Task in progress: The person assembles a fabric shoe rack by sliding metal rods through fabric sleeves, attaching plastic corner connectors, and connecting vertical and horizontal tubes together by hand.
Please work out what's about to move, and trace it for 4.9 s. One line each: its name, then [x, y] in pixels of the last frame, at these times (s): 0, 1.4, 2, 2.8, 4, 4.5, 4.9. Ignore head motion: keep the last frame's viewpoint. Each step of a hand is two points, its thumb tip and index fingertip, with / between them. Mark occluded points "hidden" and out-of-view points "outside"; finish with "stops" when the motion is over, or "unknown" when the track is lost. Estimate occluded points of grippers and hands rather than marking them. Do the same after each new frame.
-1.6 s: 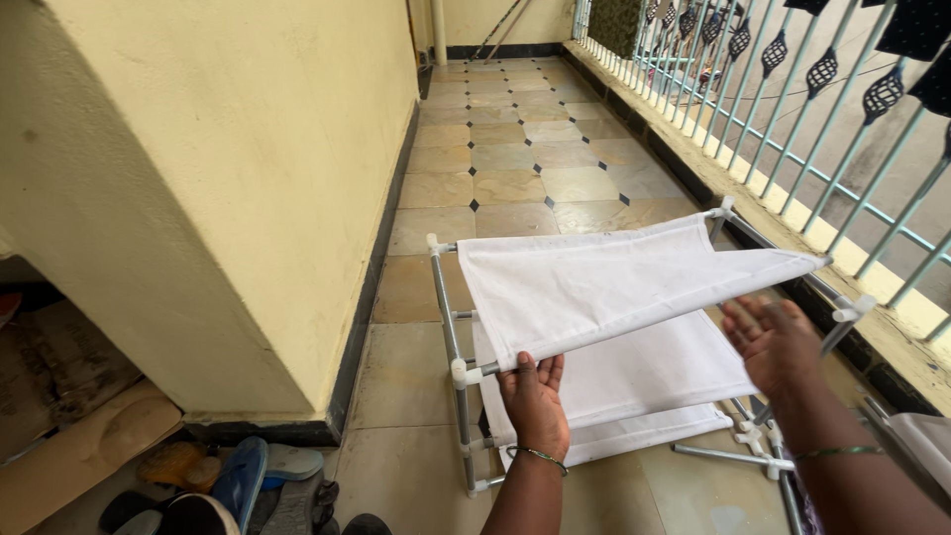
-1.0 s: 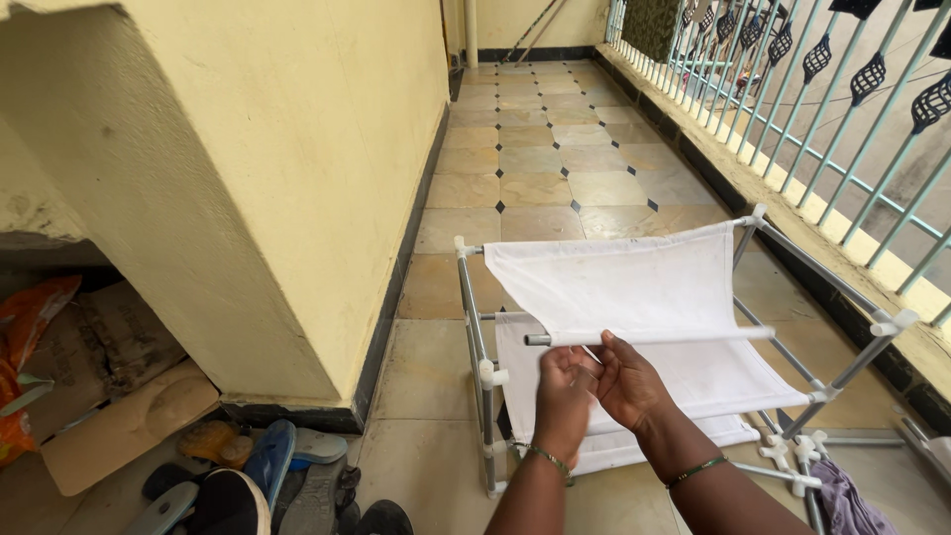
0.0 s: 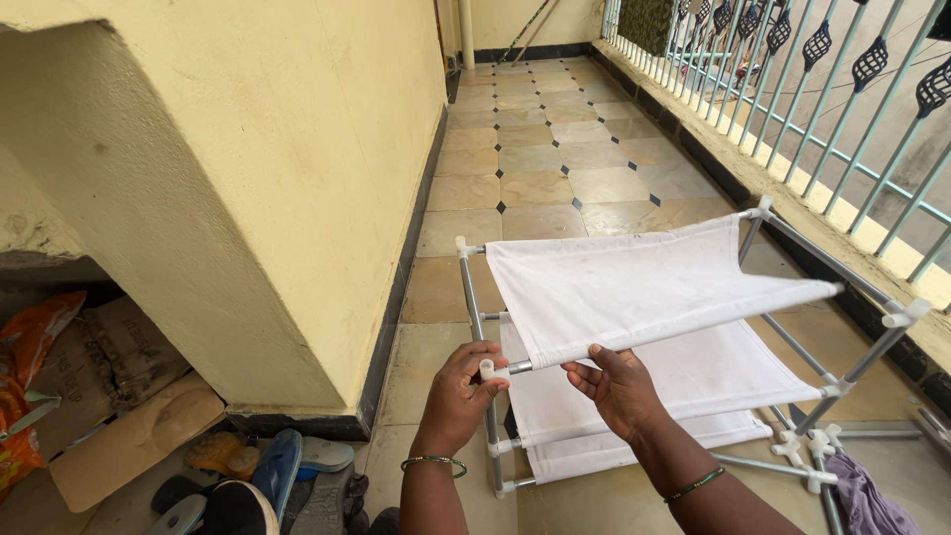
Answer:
fabric shoe rack with metal frame: [661, 372] [656, 361] [656, 360] [655, 363] [666, 364] [668, 358] [654, 352]
white fabric shelf with metal rod: [632, 294] [650, 287] [650, 285] [655, 284] [659, 286] [658, 283] [645, 287]
left hand: [512, 383]/[508, 364] [495, 348]/[489, 340] [495, 346]/[487, 340] [496, 346]/[487, 341] [497, 345]/[494, 340] [502, 346]/[503, 342] [500, 340]/[472, 302]
right hand: [594, 342]/[589, 345] [586, 329]/[577, 334] [585, 328]/[578, 332] [589, 327]/[579, 332] [571, 332]/[569, 324] [554, 334]/[553, 335] [599, 365]/[594, 354]

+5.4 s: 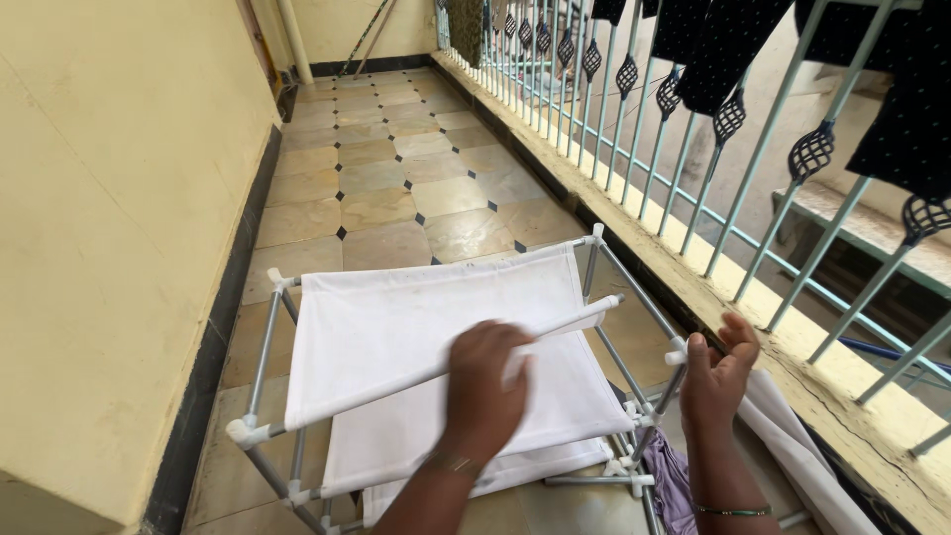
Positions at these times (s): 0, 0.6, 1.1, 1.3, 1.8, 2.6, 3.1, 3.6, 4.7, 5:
fabric shoe rack with metal frame: [453, 398] [480, 381] [478, 394] [476, 396] [474, 394] [473, 396] [472, 396] [470, 393] [479, 391] [469, 393]
white fabric shelf with metal rod: [434, 330] [448, 326] [456, 332] [454, 332] [450, 329] [453, 330] [449, 333] [448, 329] stops
left hand: [523, 364]/[526, 341] [625, 312]/[636, 304] [648, 354]/[662, 343] [649, 355]/[661, 348] [646, 358]/[659, 346] [649, 359]/[660, 345] [653, 360]/[659, 360] [637, 359]/[619, 359] [376, 358]/[325, 348] [484, 356]/[466, 319]
right hand: [691, 338]/[721, 318] [690, 346]/[678, 330] [689, 341]/[679, 331] [687, 342]/[678, 330] [680, 341]/[671, 332] [677, 343]/[668, 336] [673, 342]/[665, 337] [673, 342]/[657, 336] [659, 347]/[655, 324] [657, 350]/[653, 328]

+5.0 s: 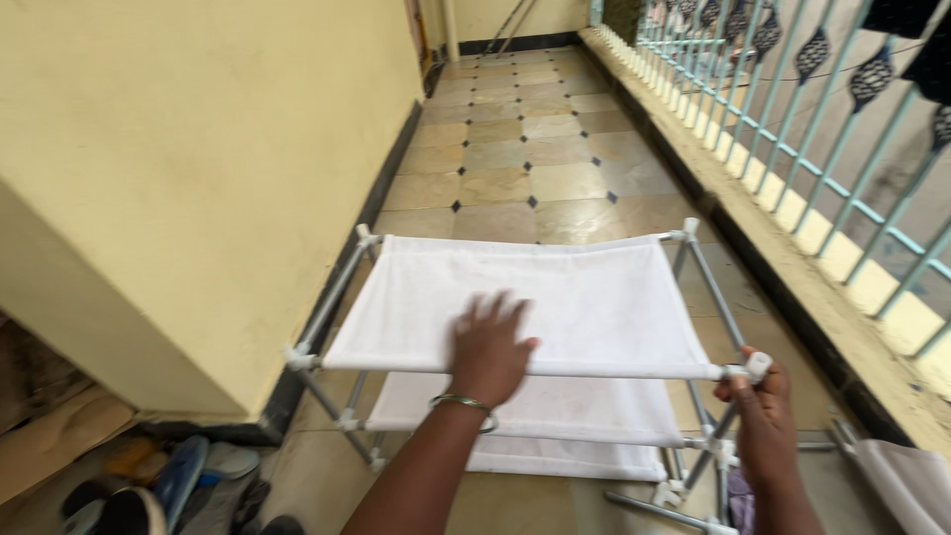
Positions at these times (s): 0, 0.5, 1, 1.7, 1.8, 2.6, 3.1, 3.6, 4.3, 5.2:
fabric shoe rack with metal frame: [523, 374] [507, 372] [508, 373] [506, 378] [505, 379] [501, 379] [503, 377] [522, 368] [523, 363] [497, 368]
left hand: [535, 340]/[526, 302] [703, 355]/[704, 359] [707, 359]/[709, 357] [712, 390]/[705, 386] [716, 391]/[706, 389] [713, 394]/[709, 389] [696, 396]/[707, 356] [663, 398]/[652, 387] [319, 344]/[312, 334] [596, 399]/[591, 355]
right hand: [740, 379]/[743, 353] [741, 377]/[736, 367] [745, 375]/[737, 366] [761, 376]/[731, 357] [759, 377]/[730, 356] [759, 380]/[721, 365] [777, 384]/[741, 345] [744, 379]/[735, 357] [743, 377]/[737, 357] [784, 495]/[804, 472]

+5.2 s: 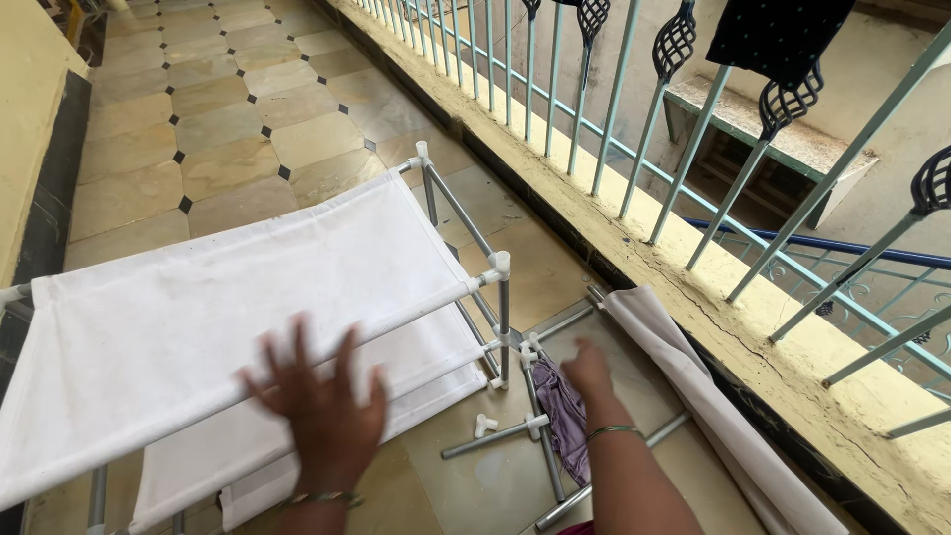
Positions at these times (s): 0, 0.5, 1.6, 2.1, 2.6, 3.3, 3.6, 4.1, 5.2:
fabric shoe rack with metal frame: [267, 379] [267, 379] [267, 379] [255, 385] [248, 390] [252, 389] [260, 386] [262, 388] [251, 398]
metal tube with white corner connector: [493, 437] [493, 437] [558, 247] [615, 232] [513, 269] [505, 195] [535, 176] [511, 187] [511, 196]
left hand: [374, 372]/[347, 331] [410, 344]/[418, 292] [440, 335]/[427, 287] [505, 270]/[504, 250] [487, 250]/[488, 231] [493, 234]/[504, 225] [498, 264]/[490, 239] [498, 278]/[496, 260] [500, 279]/[499, 265]
right hand: [568, 362]/[576, 336] [557, 376]/[565, 356] [556, 287]/[532, 299] [551, 263]/[555, 245] [529, 237]/[513, 218] [506, 265]/[504, 252] [518, 225]/[516, 209] [505, 237]/[504, 222] [509, 249]/[505, 234]

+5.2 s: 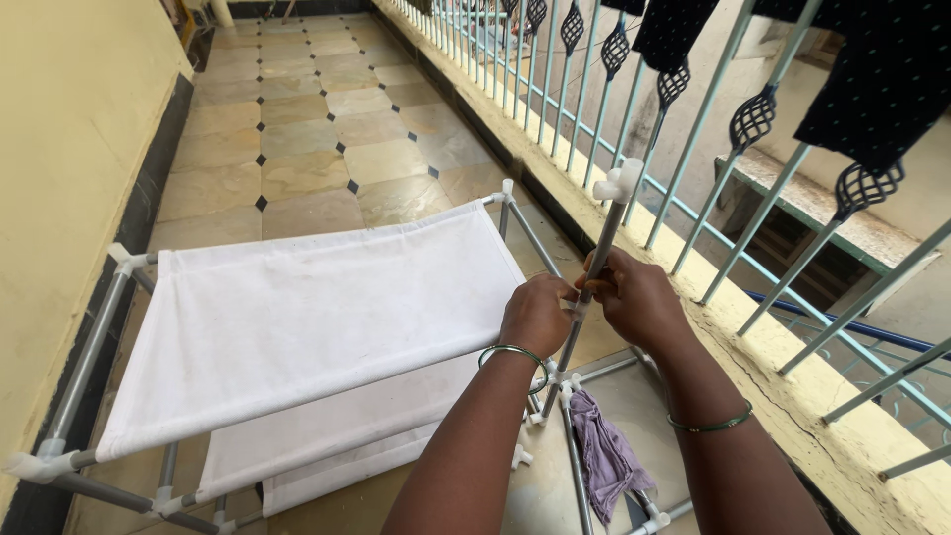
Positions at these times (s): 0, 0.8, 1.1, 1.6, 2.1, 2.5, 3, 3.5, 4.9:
right hand: [591, 286]/[589, 271] [602, 208]/[605, 236] [597, 209]/[589, 239] [590, 211]/[584, 239] [605, 215]/[597, 241] [570, 219]/[579, 243] [588, 222]/[592, 245] [575, 225]/[584, 256] [599, 203]/[591, 179]

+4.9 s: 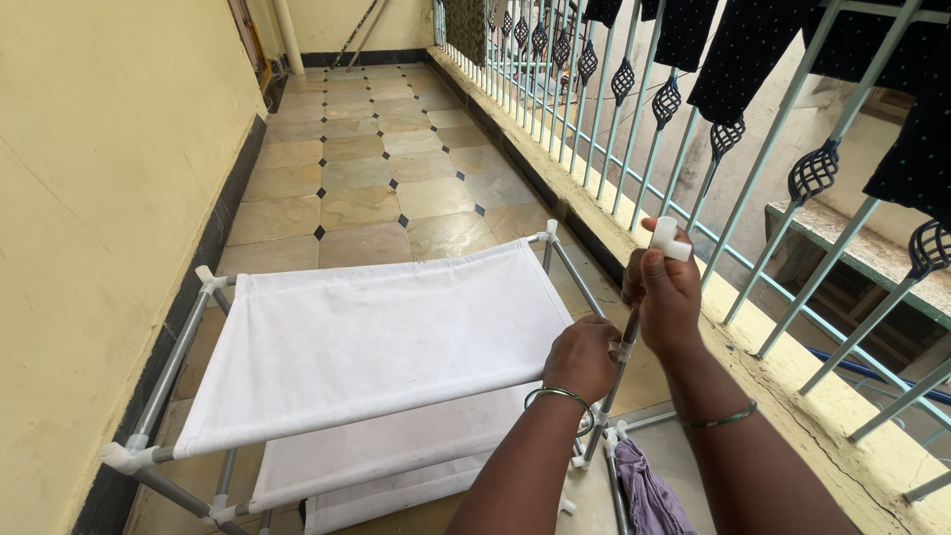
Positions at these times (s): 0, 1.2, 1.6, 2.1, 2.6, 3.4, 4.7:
fabric shoe rack with metal frame: [379, 404] [377, 400] [378, 404] [379, 400] [379, 405] [418, 404] [418, 404]
metal tube with white corner connector: [617, 490] [617, 490] [617, 490] [617, 490] [617, 490] [617, 490] [675, 462]
left hand: [613, 355]/[619, 342] [612, 355]/[616, 340] [611, 356]/[617, 341] [610, 353]/[617, 338] [612, 354]/[618, 342] [554, 372]/[555, 341] [554, 385]/[558, 334]
right hand: [655, 249]/[646, 225] [664, 252]/[624, 224] [660, 254]/[632, 266] [666, 255]/[628, 263] [650, 272]/[627, 265] [713, 380]/[703, 365] [673, 456]/[673, 436]

